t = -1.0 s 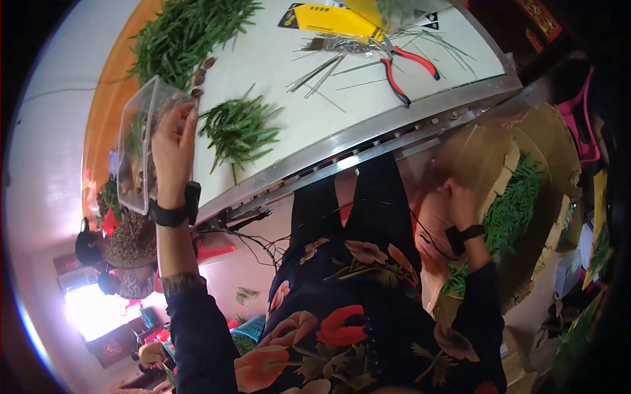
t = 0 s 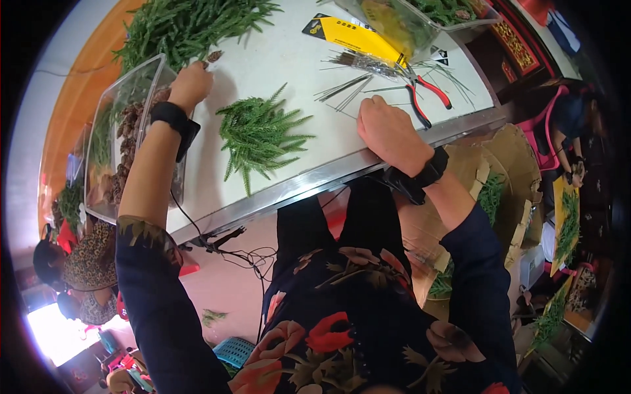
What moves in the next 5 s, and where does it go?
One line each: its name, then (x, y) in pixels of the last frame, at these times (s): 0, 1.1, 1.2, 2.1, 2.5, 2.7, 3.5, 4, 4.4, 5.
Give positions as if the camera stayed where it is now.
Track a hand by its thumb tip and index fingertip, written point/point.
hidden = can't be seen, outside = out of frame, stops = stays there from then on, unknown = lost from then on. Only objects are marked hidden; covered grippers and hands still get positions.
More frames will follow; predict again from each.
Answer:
small brown pine cone: hidden (182, 107) (197, 126) (240, 176) (242, 174) (244, 175) (251, 180) (258, 185) (260, 184) (257, 192)
thin floral wire: (344, 112) (373, 100) (375, 98) (249, 176) (251, 175) (253, 170) (249, 176) (250, 176) (249, 179) (245, 182)
left hand: (209, 73)/(205, 72) (184, 115)/(175, 96) (195, 135)/(186, 113) (243, 183)/(235, 154) (242, 181)/(238, 155) (243, 182)/(239, 156) (244, 187)/(246, 160) (247, 189)/(253, 162) (250, 188)/(255, 165) (234, 186)/(246, 173)
right hand: (365, 119)/(371, 119) (385, 117)/(381, 108) (385, 118)/(379, 110) (293, 179)/(274, 170) (293, 178)/(277, 168) (296, 176)/(279, 166) (290, 182)/(279, 175) (289, 184)/(283, 181) (289, 187)/(285, 186) (285, 192)/(285, 189)

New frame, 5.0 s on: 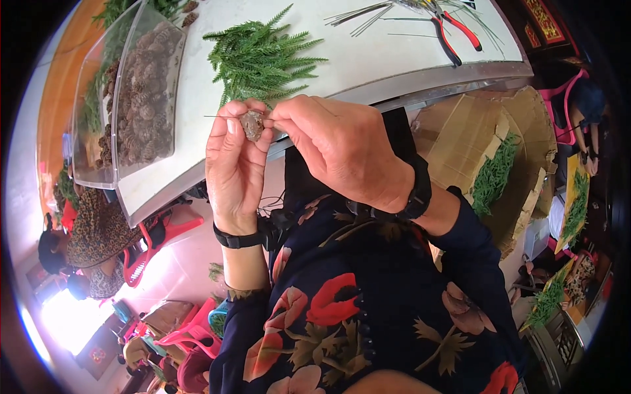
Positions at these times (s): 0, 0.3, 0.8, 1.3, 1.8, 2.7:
small brown pine cone: (252, 125) (247, 127) (253, 135) (264, 139) (270, 150) (278, 160)
thin floral wire: (239, 117) (234, 125) (235, 130) (242, 138) (250, 150) (257, 145)
left hand: (225, 122)/(239, 105) (223, 129)/(228, 119) (227, 137)/(235, 127) (241, 143)/(246, 133) (247, 155)/(253, 147) (256, 149)/(271, 142)
right hand: (289, 124)/(288, 119) (282, 131)/(285, 125) (281, 127)/(283, 123) (297, 119)/(289, 113) (297, 128)/(294, 123) (305, 105)/(301, 99)

